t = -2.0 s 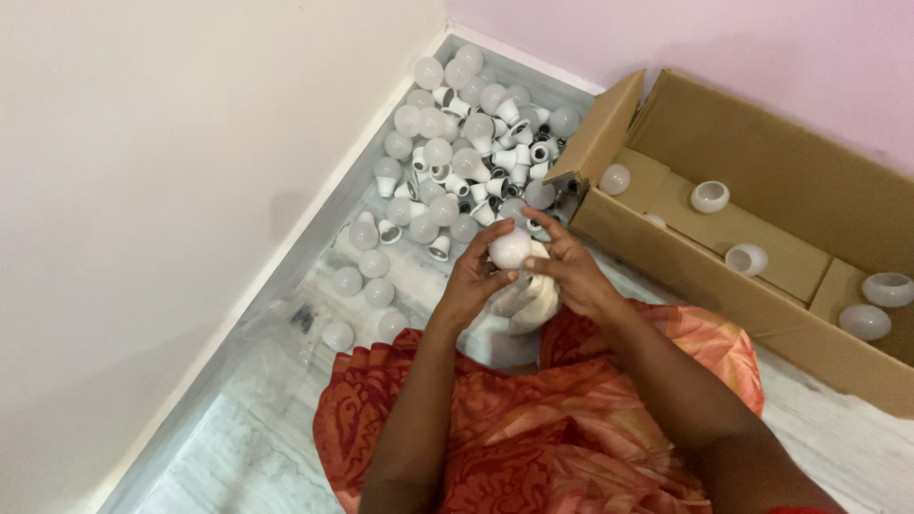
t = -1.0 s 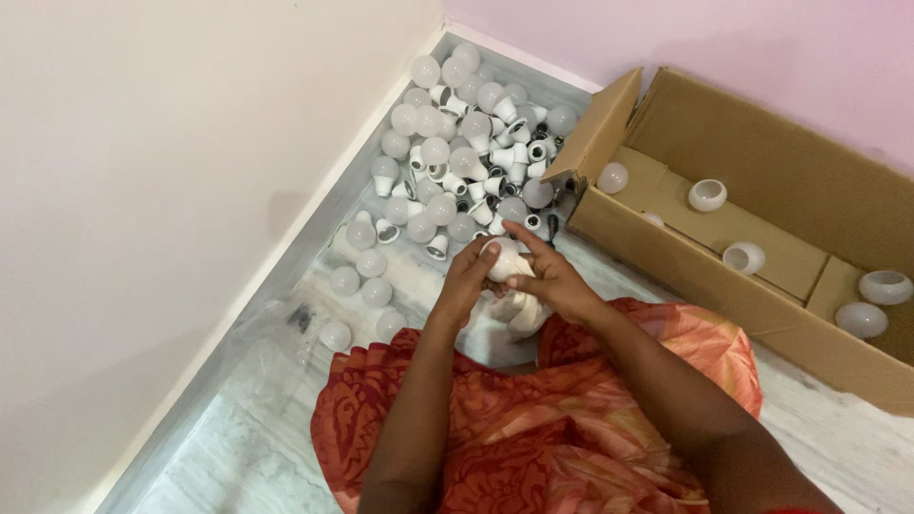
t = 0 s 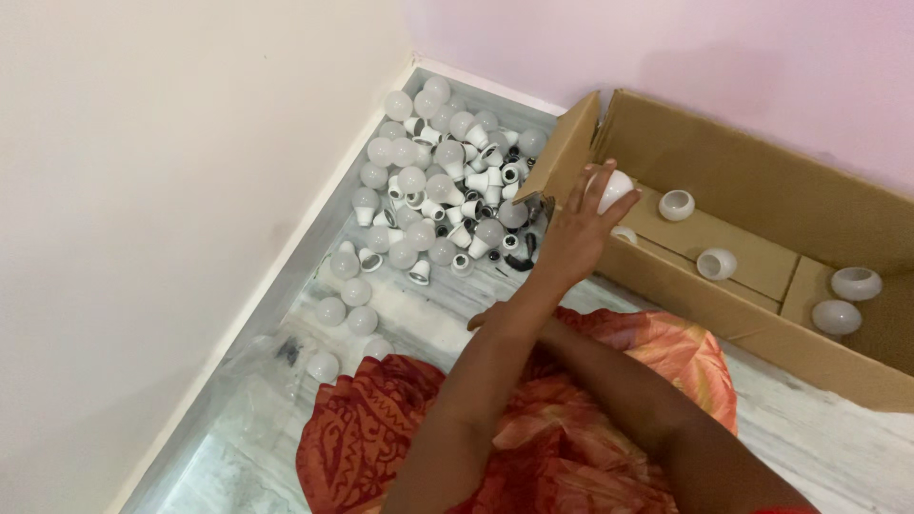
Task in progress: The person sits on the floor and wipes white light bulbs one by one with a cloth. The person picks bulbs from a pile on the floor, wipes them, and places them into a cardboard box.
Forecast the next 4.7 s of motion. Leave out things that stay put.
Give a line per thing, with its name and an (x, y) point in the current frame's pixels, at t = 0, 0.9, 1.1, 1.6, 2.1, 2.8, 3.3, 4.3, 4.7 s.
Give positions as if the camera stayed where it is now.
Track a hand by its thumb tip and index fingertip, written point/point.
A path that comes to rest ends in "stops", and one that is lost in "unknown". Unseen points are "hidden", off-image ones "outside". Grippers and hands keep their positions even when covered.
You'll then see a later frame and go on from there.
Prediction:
off-white wiping cloth: (497, 337) (497, 342) (498, 340) (500, 338) (501, 331) (493, 325) (491, 323) stops
white light bulb dome: (613, 190) (719, 262) (719, 262) (719, 262) hidden hidden hidden hidden hidden
white light bulb dome: (377, 350) hidden hidden (389, 328) (445, 288) (469, 288) (461, 283) (471, 279) (461, 270)
left hand: (607, 226)/(636, 191) (403, 293)/(363, 275) (385, 302)/(333, 305) (415, 320)/(371, 289) (470, 299)/(424, 268) (478, 282)/(468, 265) (459, 274)/(457, 262) (477, 296)/(468, 255) (466, 290)/(458, 251)
right hand: (493, 346)/(470, 331) (505, 333)/(479, 331) (504, 333)/(479, 329) (506, 330)/(480, 324) (497, 294)/(488, 283) (493, 270)/(484, 268) (486, 277)/(480, 271) (491, 276)/(493, 269) (482, 282)/(470, 280)

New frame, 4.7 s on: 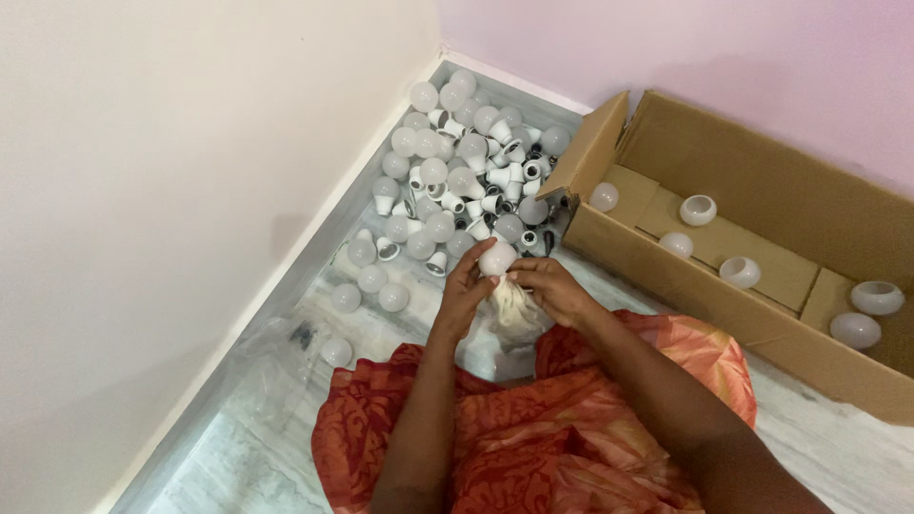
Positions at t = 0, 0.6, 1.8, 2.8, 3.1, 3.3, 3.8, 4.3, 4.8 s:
off-white wiping cloth: (517, 308) (503, 309) (494, 314) (510, 308) (506, 306) (507, 314) (510, 320) (501, 318) (502, 310)
left hand: (498, 280)/(491, 241) (484, 258)/(492, 250) stops
right hand: (512, 273)/(500, 271) (497, 288)/(490, 275) (504, 295)/(500, 280) (501, 286)/(497, 276) stops

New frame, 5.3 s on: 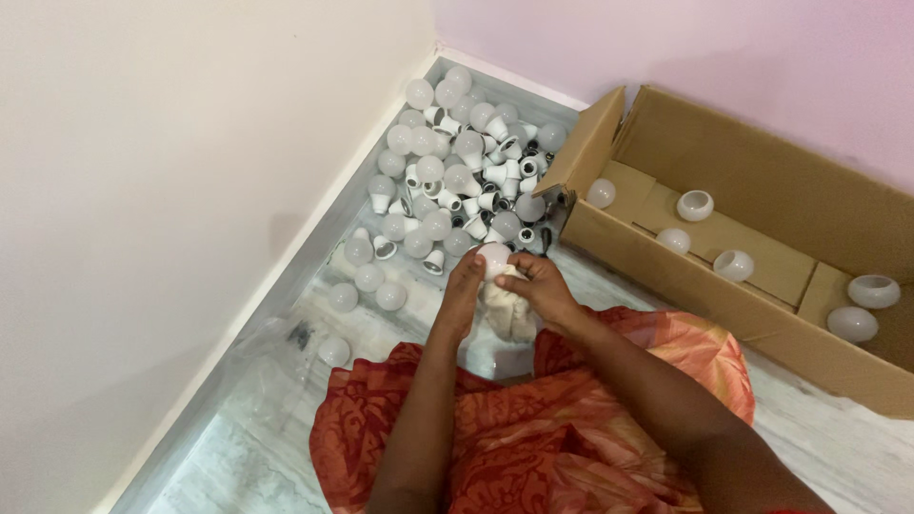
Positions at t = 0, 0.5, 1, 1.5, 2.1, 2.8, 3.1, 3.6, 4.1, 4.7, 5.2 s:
off-white wiping cloth: (507, 303) (506, 306) (512, 303) (521, 268) (502, 317) (515, 317) (521, 316) (519, 320) (516, 328) stops
white light bulb dome: (493, 260) (494, 259) (488, 274) (480, 276) (499, 275) (519, 273) (517, 274) (522, 279) (520, 283) (507, 279) (513, 261)
left hand: (478, 256)/(490, 250) (475, 254)/(493, 252) (489, 264)/(491, 245) (472, 257)/(473, 255) (497, 266)/(510, 267) (503, 277)/(518, 275) (506, 281)/(518, 284) (505, 285)/(515, 296) (511, 292)/(520, 298) (509, 275)/(511, 290) (518, 281)/(515, 290)
right hand: (497, 281)/(494, 270) (493, 281)/(493, 275) (515, 274)/(511, 258) (490, 296)/(481, 263) (493, 297)/(495, 254) (508, 295)/(504, 263) (504, 301)/(502, 268) (507, 299)/(501, 272) (507, 312)/(502, 281) (505, 309)/(507, 255) (539, 247)/(504, 264)

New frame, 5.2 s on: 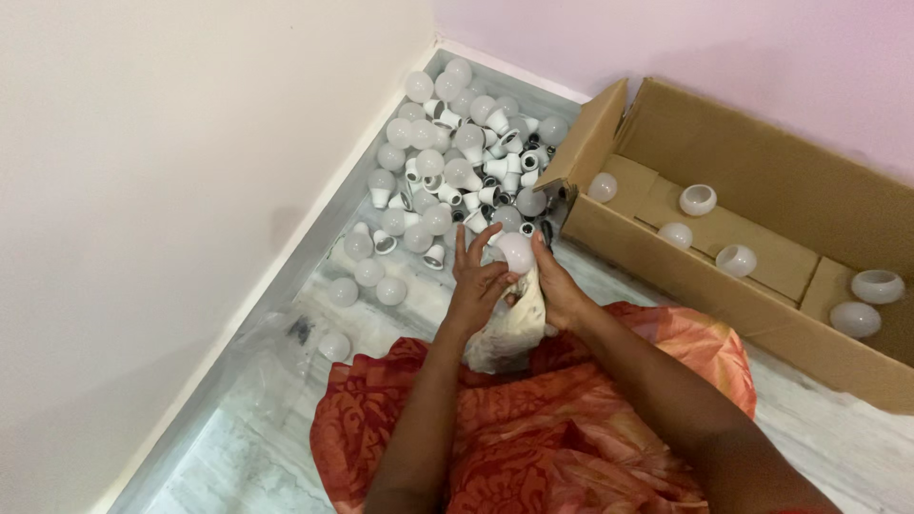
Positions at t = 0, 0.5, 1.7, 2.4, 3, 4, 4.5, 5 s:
off-white wiping cloth: (511, 324) (518, 307) (524, 284) (525, 283) (522, 275) (494, 325) (500, 316) (491, 329)
white light bulb dome: (513, 254) (511, 254) (715, 244) hidden hidden hidden hidden hidden
white light bulb dome: (390, 290) (390, 290) (391, 289) (435, 270) (499, 257) (486, 275) (483, 272) (479, 277)
left hand: (517, 275)/(514, 284) (519, 273)/(516, 269) (417, 285)/(386, 270) (456, 270)/(424, 258) (502, 253)/(493, 238) (476, 243)/(491, 249) stops
right hand: (539, 239)/(503, 257) (515, 249)/(506, 243) (518, 254)/(511, 252) (518, 251)/(526, 249) (512, 246)/(516, 244) (486, 299)/(484, 288) (483, 301)/(476, 277) (484, 304)/(476, 286)

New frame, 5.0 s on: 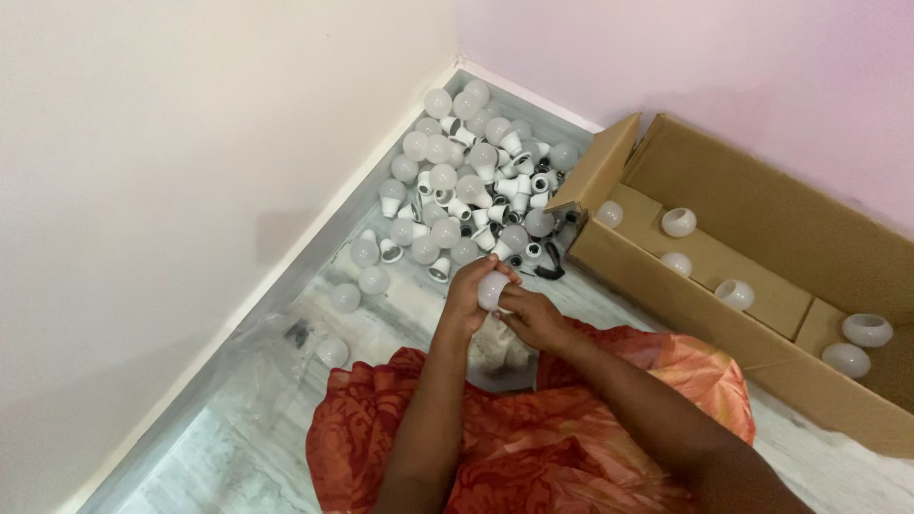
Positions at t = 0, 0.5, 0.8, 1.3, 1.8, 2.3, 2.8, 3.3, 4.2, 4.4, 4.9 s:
off-white wiping cloth: (498, 343) (500, 351) (510, 329) (509, 334) (509, 336) (507, 335) (505, 341) (503, 339) (521, 337) (527, 307) (490, 308)
white light bulb dome: (493, 290) (491, 292) (504, 288) (506, 288) (504, 284) (502, 281) (501, 280) (493, 281) (508, 302) (501, 294) (502, 293)
left hand: (492, 257)/(503, 269) (491, 254)/(501, 272) (501, 257)/(511, 268) (502, 255)/(512, 270) (496, 251)/(508, 266) (496, 247)/(509, 261) (499, 247)/(508, 259) (492, 244)/(501, 258) (526, 277)/(522, 277) (515, 278)/(502, 275) (478, 286)/(484, 272)
right hand: (492, 318)/(485, 300) (494, 321)/(490, 307) (506, 288)/(496, 289) (508, 287)/(498, 287) (505, 292)/(497, 292) (500, 298)/(492, 285) (500, 302)/(492, 283) (501, 310)/(499, 296) (520, 295)/(508, 282) (536, 261)/(527, 257) (500, 313)/(486, 274)

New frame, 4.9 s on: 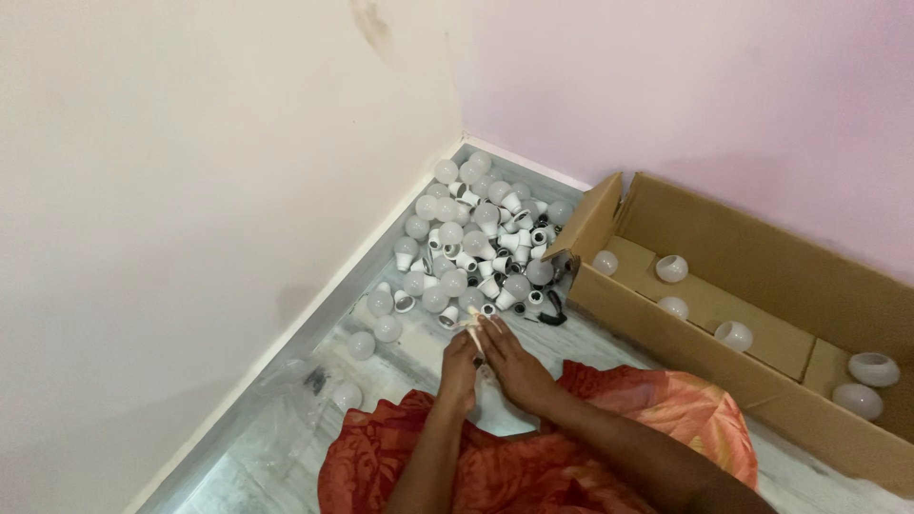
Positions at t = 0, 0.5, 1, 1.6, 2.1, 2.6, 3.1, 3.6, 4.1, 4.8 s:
off-white wiping cloth: (483, 360) (507, 383) (510, 378) (518, 380) (522, 370) (517, 374) (520, 380) (521, 379) (511, 393) (510, 393)
white light bulb dome: (493, 345) (493, 344) (496, 343) (500, 342) (499, 331) (500, 345) (491, 334) (481, 323) (479, 338) (486, 337)
left hand: (473, 340)/(478, 326) (496, 334)/(505, 331) (496, 340)/(513, 339) (511, 362)/(519, 345) (519, 373)/(521, 345) (523, 379)/(525, 348) (525, 388)/(529, 356) (502, 340)/(491, 331) (497, 349)/(485, 320) (502, 353)/(496, 326)
right hand: (493, 365)/(478, 327) (498, 363)/(494, 316) (504, 348)/(492, 335) (506, 329)/(500, 335) (508, 317)/(504, 331) (502, 331)/(502, 335) (503, 336)/(504, 344) (496, 340)/(493, 343) (487, 346)/(478, 328) (491, 333)/(486, 318)

